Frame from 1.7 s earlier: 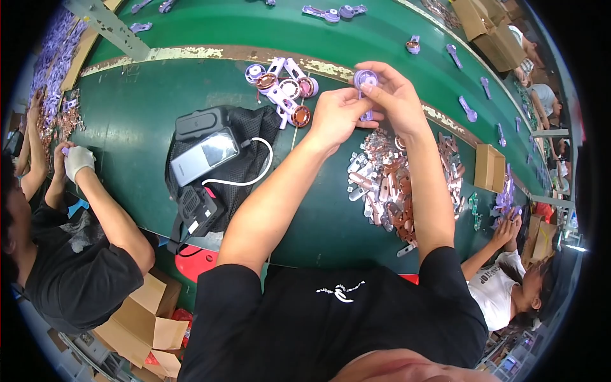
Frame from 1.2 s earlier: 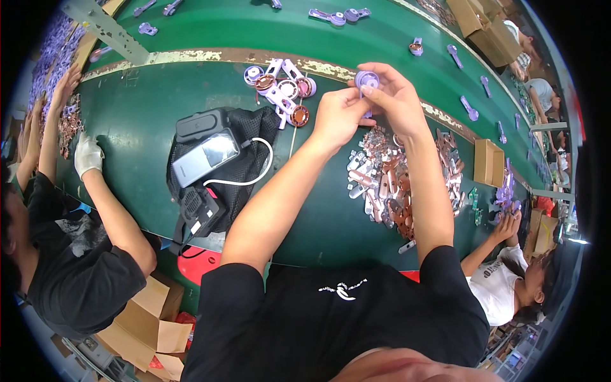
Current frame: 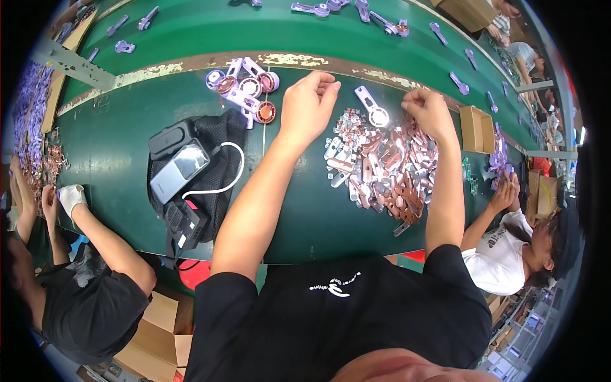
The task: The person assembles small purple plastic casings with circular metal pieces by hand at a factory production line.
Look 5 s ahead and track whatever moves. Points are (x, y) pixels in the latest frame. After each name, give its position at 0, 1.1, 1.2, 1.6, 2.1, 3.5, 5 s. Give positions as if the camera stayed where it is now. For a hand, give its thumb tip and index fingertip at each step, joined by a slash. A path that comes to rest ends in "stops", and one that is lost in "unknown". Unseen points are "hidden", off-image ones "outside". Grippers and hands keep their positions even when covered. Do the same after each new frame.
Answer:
purple plastic casing: (372, 107) (372, 107) (367, 106) hidden hidden (390, 89) (340, 80)
small shiny metal strip: hidden (343, 88) (331, 84) (338, 84) (350, 86) (334, 88) (339, 95)
left hand: (337, 86)/(332, 83) (335, 89)/(339, 80) (326, 88)/(330, 81) (329, 92)/(332, 83) (350, 94)/(348, 87) (327, 74)/(338, 81) (347, 89)/(347, 92)
right hand: (405, 105)/(408, 102) (367, 92)/(366, 82) (368, 100)/(366, 91) (364, 111)/(364, 107) (356, 90)/(358, 88) (392, 95)/(390, 83) (339, 71)/(341, 52)

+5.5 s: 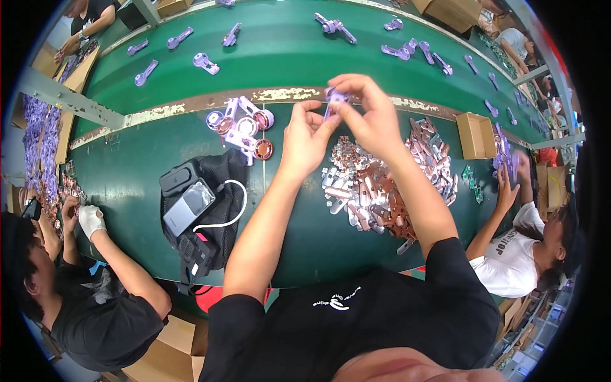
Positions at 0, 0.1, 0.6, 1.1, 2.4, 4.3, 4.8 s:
purple plastic casing: (333, 101) (360, 85) (484, 102) stops
purple plastic casing: (396, 53) (396, 53) (400, 53) (422, 93) (370, 129) (373, 103) (343, 113)
small shiny metal strip: hidden hidden (395, 124) (395, 124) (337, 118) stops
left hand: (335, 116)/(320, 106) (329, 110)/(312, 101) (330, 114)/(326, 112) (331, 116)/(330, 115) (334, 120)/(336, 109) (332, 117)/(339, 118) (323, 107)/(340, 116)
right hand: (342, 98)/(344, 85) (368, 75)/(371, 66) (404, 59)/(407, 47) (403, 98)/(402, 100) (363, 140)/(366, 135) (381, 98)/(359, 92) (350, 101)/(336, 90)

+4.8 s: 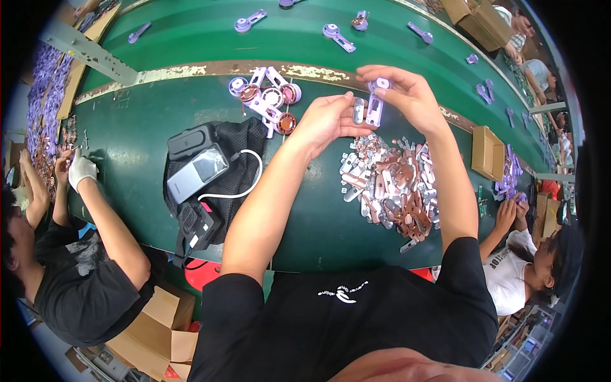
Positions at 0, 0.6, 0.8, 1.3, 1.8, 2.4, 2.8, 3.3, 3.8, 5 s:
purple plastic casing: (377, 101) (360, 102) (358, 103) (365, 99) (484, 112) stops
purple plastic casing: (338, 37) (338, 37) (338, 37) (338, 37) (338, 37) (391, 59) (422, 129) (412, 162) (407, 121) (393, 113)
left hand: (351, 93)/(365, 105) (350, 92)/(366, 102) (352, 93)/(366, 102) (366, 111)/(354, 99) (359, 104)/(344, 91) (355, 109)/(351, 106) (357, 109)/(354, 106) (361, 110)/(358, 107) (359, 105)/(361, 100) (366, 99)/(370, 96)
right hand: (379, 92)/(367, 78) (364, 95)/(351, 82) (362, 95)/(350, 83) (371, 100)/(361, 86) (419, 60)/(430, 57) (383, 56)/(387, 40) (415, 129)/(412, 122) (404, 157)/(400, 152) (393, 116)/(392, 108) (375, 101)/(375, 97)

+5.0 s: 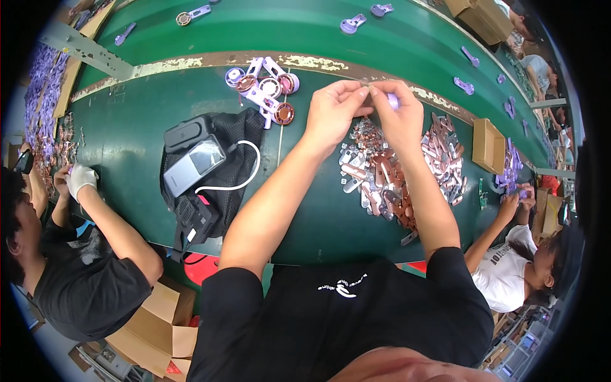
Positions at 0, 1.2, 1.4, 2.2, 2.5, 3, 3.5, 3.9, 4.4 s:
purple plastic casing: (392, 101) (399, 96) (398, 96) (365, 91) (360, 90) (370, 79) (442, 58) stops
purple plastic casing: (352, 24) (352, 24) (352, 24) (352, 24) (352, 24) (352, 24) (407, 52) (443, 90) (435, 103)
small shiny metal strip: (367, 91) (366, 99) (360, 99) (363, 103) hidden hidden hidden hidden hidden
left hand: (364, 89)/(368, 86) (366, 94)/(369, 95) (363, 92)/(365, 94) (356, 86)/(370, 92) (367, 95)/(368, 91) (360, 100)/(344, 84) (361, 99)/(352, 90) stops
right hand: (373, 91)/(374, 87) (379, 92)/(378, 86) (400, 79)/(388, 66) (353, 76)/(353, 65) (349, 80)/(347, 69) (366, 73)/(366, 62) (416, 55)/(401, 39) (423, 91)/(427, 77) (397, 158)/(390, 149)

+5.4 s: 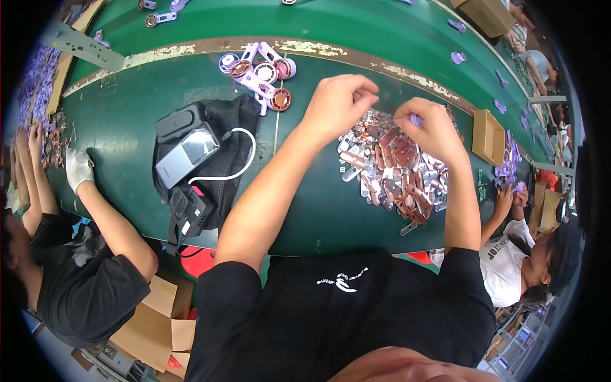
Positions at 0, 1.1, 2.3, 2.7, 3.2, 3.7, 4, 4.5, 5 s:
purple plastic casing: (416, 120) (406, 120) (371, 98) (378, 93) (388, 87) (397, 81) (370, 75) (358, 72) (363, 62)
small shiny metal strip: hidden (386, 115) (346, 69) (363, 94) (366, 98) (358, 80) (354, 80) (355, 83) hidden
left hand: (373, 99)/(373, 89) (382, 118)/(383, 106) (343, 71)/(344, 62) (363, 102)/(366, 97) (366, 107)/(366, 100) (362, 84)/(359, 77) (346, 63)/(357, 72) (347, 62)/(360, 70) (359, 79)/(355, 79)
right hand: (402, 122)/(401, 117) (394, 123)/(399, 118) (361, 95)/(362, 90) (378, 101)/(378, 96) (373, 93)/(378, 85) (401, 63)/(389, 55) (373, 57)/(361, 46) (359, 54)/(349, 43) (351, 59)/(343, 49)

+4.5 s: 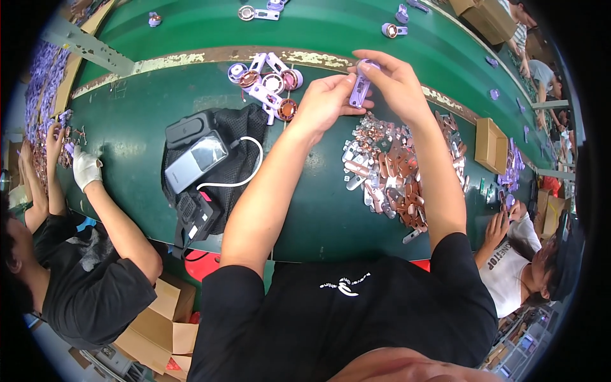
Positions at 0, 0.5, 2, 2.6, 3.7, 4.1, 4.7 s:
purple plastic casing: (362, 84) (361, 76) (353, 92) (410, 29) outside stops
purple plastic casing: hidden hidden hidden hidden (447, 118) (450, 44) hidden
purple casing with copper ring: (258, 13) (258, 13) (258, 13) (258, 13) (258, 13) (258, 13) (362, 28)
left hand: (351, 74)/(364, 81) (363, 90)/(359, 90) (344, 101)/(338, 99) (363, 101)/(352, 96) (367, 132)/(365, 125) (372, 130)/(367, 124) (374, 118)/(367, 113)
right hand: (363, 66)/(354, 55) (355, 70)/(348, 60) (360, 106)/(360, 81) (420, 40)/(423, 41) (452, 88)/(446, 86) (450, 43)/(468, 46) (359, 31)/(373, 9)

